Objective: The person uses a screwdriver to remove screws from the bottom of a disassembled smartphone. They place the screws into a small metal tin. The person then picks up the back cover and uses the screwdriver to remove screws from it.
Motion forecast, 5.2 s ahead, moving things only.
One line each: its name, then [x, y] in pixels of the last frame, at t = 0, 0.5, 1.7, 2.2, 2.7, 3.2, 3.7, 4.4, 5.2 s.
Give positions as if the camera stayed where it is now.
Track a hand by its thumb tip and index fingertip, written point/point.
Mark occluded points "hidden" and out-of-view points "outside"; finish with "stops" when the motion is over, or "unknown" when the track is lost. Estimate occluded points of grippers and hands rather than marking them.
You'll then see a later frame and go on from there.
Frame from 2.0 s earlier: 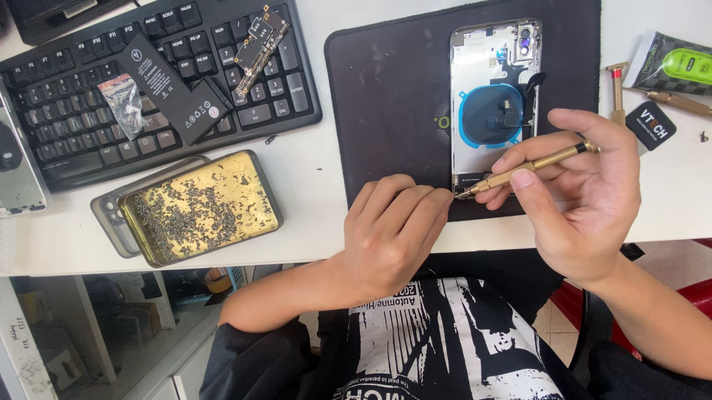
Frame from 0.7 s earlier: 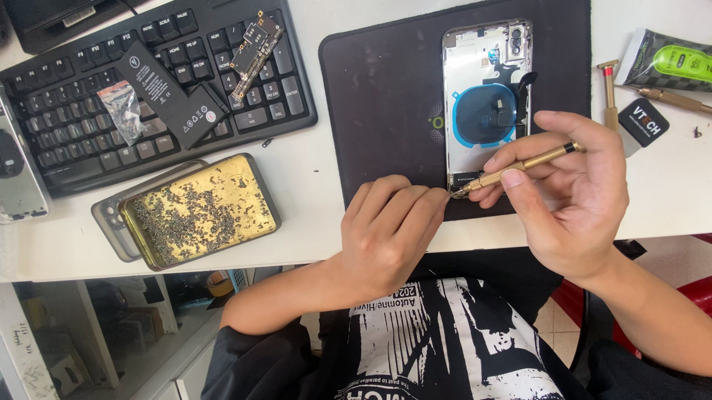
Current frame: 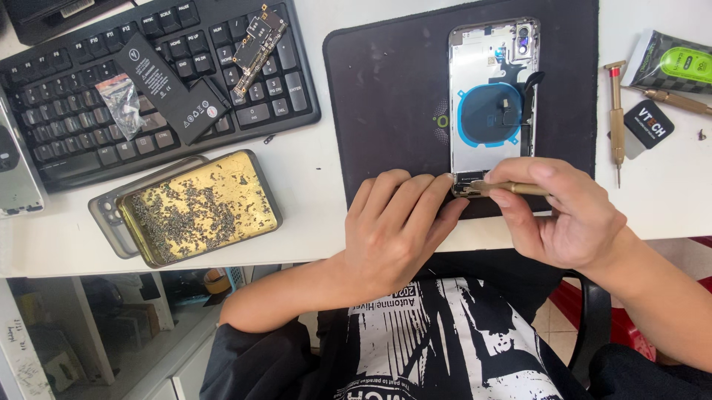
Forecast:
gold precision screwdriver with black cap: [512, 189] [506, 185] hidden hidden hidden hidden [384, 13] [527, 134] [517, 157]
phone housing with blue-ringed coil: [493, 108] [493, 107] [491, 108] [496, 105] [488, 116] [481, 112] [476, 127] [480, 108] [489, 102]
left hand: [459, 203]/[445, 176] [457, 203]/[446, 176] [449, 203]/[446, 177] [456, 203]/[450, 178] [458, 207]/[449, 187] [451, 205]/[442, 182] [450, 206]/[439, 177] [443, 192]/[428, 180] [444, 191]/[439, 188]
right hand: [503, 194]/[534, 152] [489, 190]/[514, 150] [468, 204]/[456, 181] [460, 200]/[464, 183] [463, 198]/[451, 184] [454, 201]/[455, 183] [378, 15]/outside [534, 120]/[560, 70] [527, 152]/[545, 110]

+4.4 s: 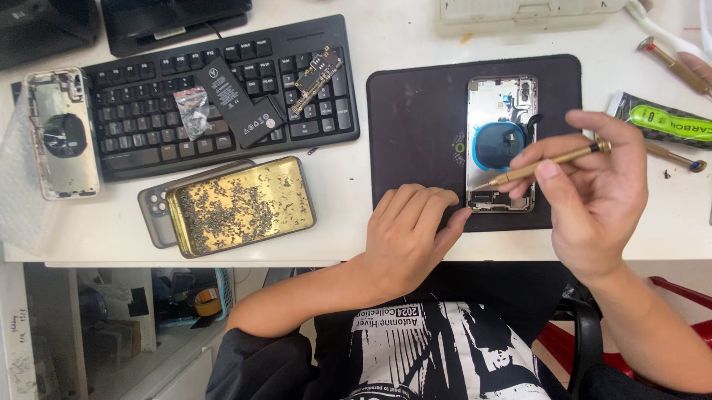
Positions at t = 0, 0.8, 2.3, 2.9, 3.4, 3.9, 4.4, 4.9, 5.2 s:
gold precision screwdriver with black cap: [538, 166] [528, 188] [515, 213] [511, 207] [510, 207] [509, 209] [495, 209] [505, 206] [485, 202]
right hand: [544, 155]/[565, 118] [537, 184]/[551, 151] [502, 220]/[529, 186] [495, 215]/[520, 178] [498, 216]/[523, 178] [497, 217]/[523, 180] [491, 216]/[506, 187] [489, 217]/[481, 206] [499, 213]/[506, 186]

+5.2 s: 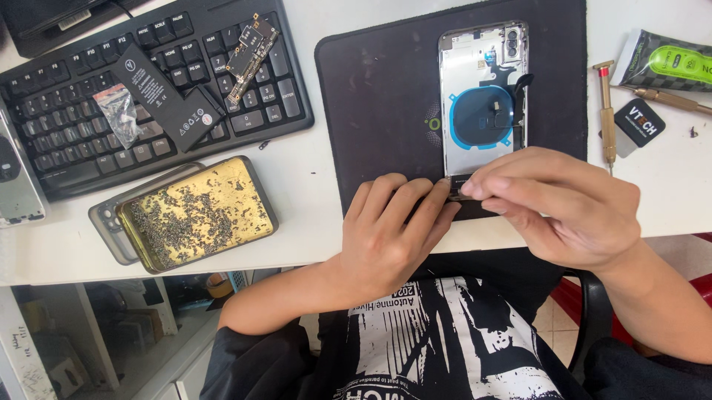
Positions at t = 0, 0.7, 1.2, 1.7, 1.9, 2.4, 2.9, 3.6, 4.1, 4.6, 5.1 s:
gold precision screwdriver with black cap: [467, 197] [515, 172] [510, 173] [497, 181] [501, 194] [498, 193] [496, 192] [492, 196] [492, 197] stops
left hand: [449, 206]/[444, 182] [453, 208]/[446, 197] [451, 209]/[445, 199] [453, 206]/[446, 184] [453, 206]/[444, 175] stops
right hand: [487, 205]/[490, 179] [515, 168]/[543, 113] [512, 167]/[536, 116] [499, 182]/[523, 131] [507, 194]/[536, 154] [489, 193]/[512, 164] [490, 194]/[510, 167] [488, 202]/[506, 174] [487, 203]/[503, 175] [487, 200]/[505, 177] [478, 203]/[493, 185]

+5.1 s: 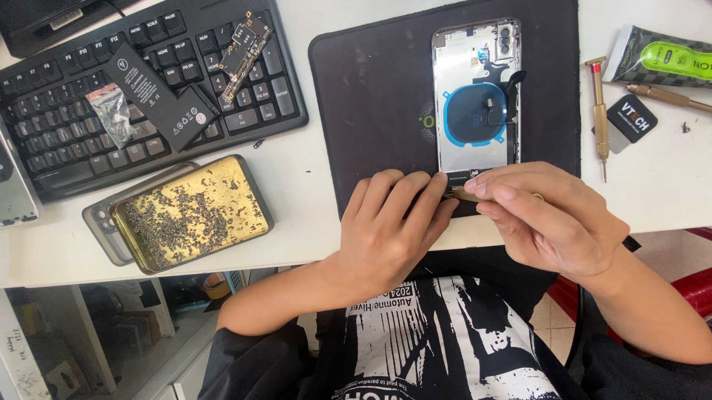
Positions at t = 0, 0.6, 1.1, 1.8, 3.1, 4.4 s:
gold precision screwdriver with black cap: [484, 197] [474, 197] [512, 168] [507, 172] [505, 223] [481, 202]
left hand: [449, 203]/[442, 176] [448, 204]/[441, 176] [450, 210]/[443, 195] [445, 207]/[439, 194] [448, 199]/[438, 168] [446, 201]/[440, 167]
right hand: [475, 200]/[490, 183] [490, 200]/[500, 175] [515, 160]/[547, 107] [511, 162]/[536, 113] [523, 225]/[502, 224] [464, 225]/[458, 206]

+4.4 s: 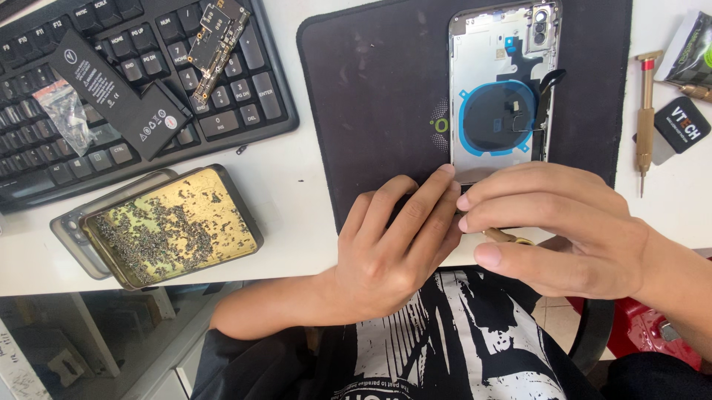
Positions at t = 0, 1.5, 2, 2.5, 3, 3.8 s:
gold precision screwdriver with black cap: [501, 237] [485, 250] [469, 235] [683, 256] [609, 186] [596, 126]
phone housing with blue-ringed coil: [501, 111] [496, 105] [503, 106] [487, 121] [455, 146] [248, 125]
left hand: [456, 220]/[451, 184] [453, 221]/[445, 191] [457, 220]/[448, 194] [449, 235]/[439, 209] [487, 241]/[403, 162] [273, 243]/[141, 182]
right hand: [478, 258]/[475, 247] [461, 255]/[459, 252] [475, 242]/[476, 243] [659, 234]/outside [614, 169]/[660, 98] [607, 115]/[579, 138]

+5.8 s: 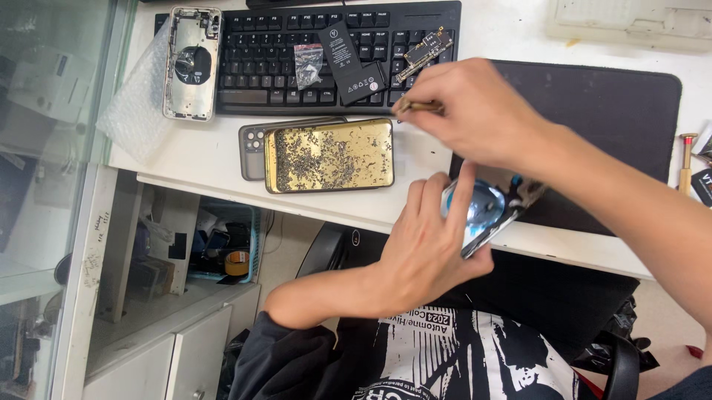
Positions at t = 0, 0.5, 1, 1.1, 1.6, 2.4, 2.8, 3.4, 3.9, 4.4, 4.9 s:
gold precision screwdriver with black cap: [418, 107] [656, 108] [644, 180] [664, 189] outside outside [651, 149] [601, 156] [587, 159] hidden hidden
phone housing with blue-ringed coil: [485, 202] [483, 107] stops
white phone back cover with black coil: [191, 63] [191, 63] [198, 64] [201, 61] [535, 188] [572, 223] [570, 224] [570, 210] [568, 212] [559, 215] [557, 218]
left hand: [479, 248]/[462, 161] [518, 148]/[464, 88] [227, 83]/[166, 48] [226, 78]/[167, 40] [546, 219]/[524, 132] [551, 236]/[560, 171] [554, 246]/[549, 180] [574, 240]/[547, 173] [571, 240]/[546, 171] [566, 235]/[534, 179] [556, 240]/[533, 176]
right hand: [408, 115]/[405, 105] [616, 100]/[611, 95] [607, 168]/[604, 159] [624, 174]/[625, 161] outside outside [616, 159]/[676, 101] [579, 175]/[621, 121] [576, 173]/[585, 144] [573, 190]/[564, 158] [582, 190]/[566, 158]

